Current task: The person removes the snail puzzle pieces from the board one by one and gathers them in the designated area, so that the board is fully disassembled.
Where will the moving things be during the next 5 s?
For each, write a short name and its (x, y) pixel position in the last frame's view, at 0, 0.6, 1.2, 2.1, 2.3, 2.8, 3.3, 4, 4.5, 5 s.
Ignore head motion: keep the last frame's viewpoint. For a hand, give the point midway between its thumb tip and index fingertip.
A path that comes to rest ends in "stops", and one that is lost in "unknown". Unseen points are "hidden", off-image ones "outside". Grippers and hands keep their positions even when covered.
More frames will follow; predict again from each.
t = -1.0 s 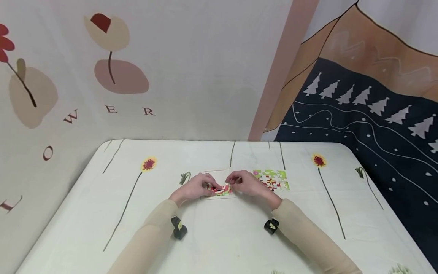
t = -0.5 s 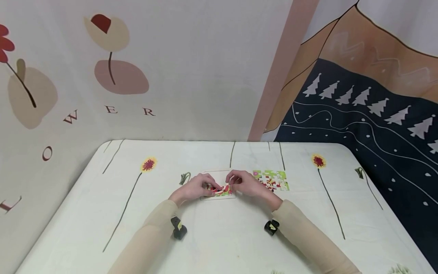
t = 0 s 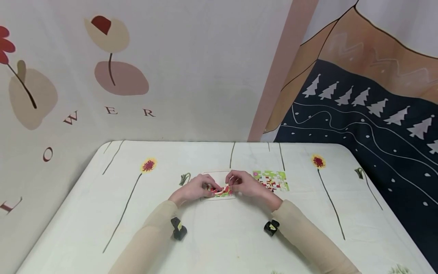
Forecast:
red and green corner puzzle piece: (229, 191) (234, 191) (243, 190) (259, 188) (263, 188) (271, 190) (280, 192) (287, 195) stops
right hand: (223, 186) (231, 185) (240, 184) (256, 182) (260, 182) (266, 184) (275, 187) (282, 190) stops

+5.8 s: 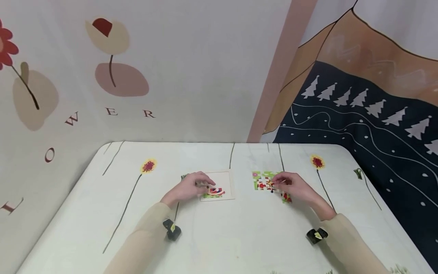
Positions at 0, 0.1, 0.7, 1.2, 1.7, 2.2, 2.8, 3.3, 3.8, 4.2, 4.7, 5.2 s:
striped snail-body edge puzzle piece: (218, 193) (218, 193) (218, 193) (218, 193) (218, 193) (218, 193) (218, 193) (217, 193) (217, 193) (217, 193) (222, 192) (232, 191)
right hand: (268, 184) (264, 184) (248, 183) (236, 187) (224, 188) (218, 190) (216, 192) (216, 191) (215, 190) (216, 189) (221, 188) (231, 187)

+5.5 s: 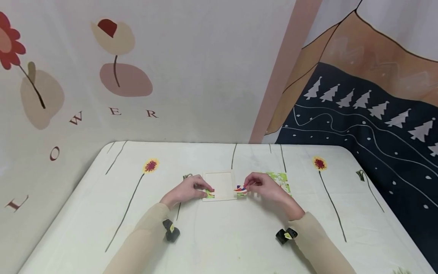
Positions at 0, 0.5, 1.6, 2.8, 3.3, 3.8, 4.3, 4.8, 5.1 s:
striped snail-body edge puzzle piece: (240, 191) (251, 189) (267, 191) (274, 197) stops
left hand: (204, 194) (204, 194) (204, 194) (204, 194) (204, 194) (204, 194) (201, 191) (199, 185) (200, 185)
right hand: (240, 187) (249, 186) (266, 188) (272, 194) (272, 195) (271, 192) (261, 189) (246, 190) (238, 191)

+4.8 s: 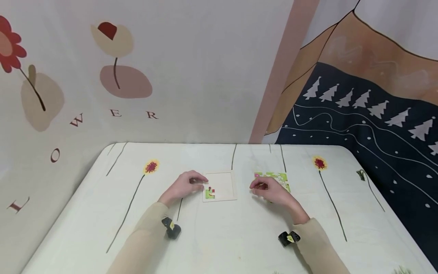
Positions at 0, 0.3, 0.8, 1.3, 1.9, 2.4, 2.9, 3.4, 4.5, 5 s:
mostly green corner puzzle piece: (210, 193) (210, 193) (210, 193) (210, 193) (210, 193) (210, 193) (210, 194) (210, 193) (215, 196) (221, 195)
right hand: (246, 190) (238, 192) (222, 190) (209, 188) (205, 190) (205, 191) (205, 190) (206, 189) (211, 190) (217, 189)

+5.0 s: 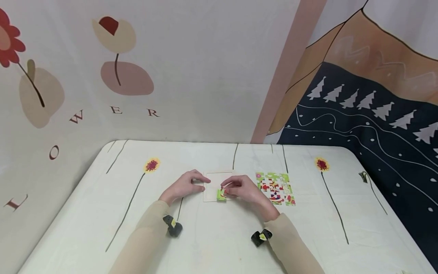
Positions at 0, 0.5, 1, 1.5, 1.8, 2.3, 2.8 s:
mostly green corner puzzle piece: (222, 195) (230, 193) (241, 192) (251, 193) (255, 194) (261, 196) hidden
right hand: (218, 189) (226, 188) (238, 186) (248, 187) (252, 189) (257, 190) unknown

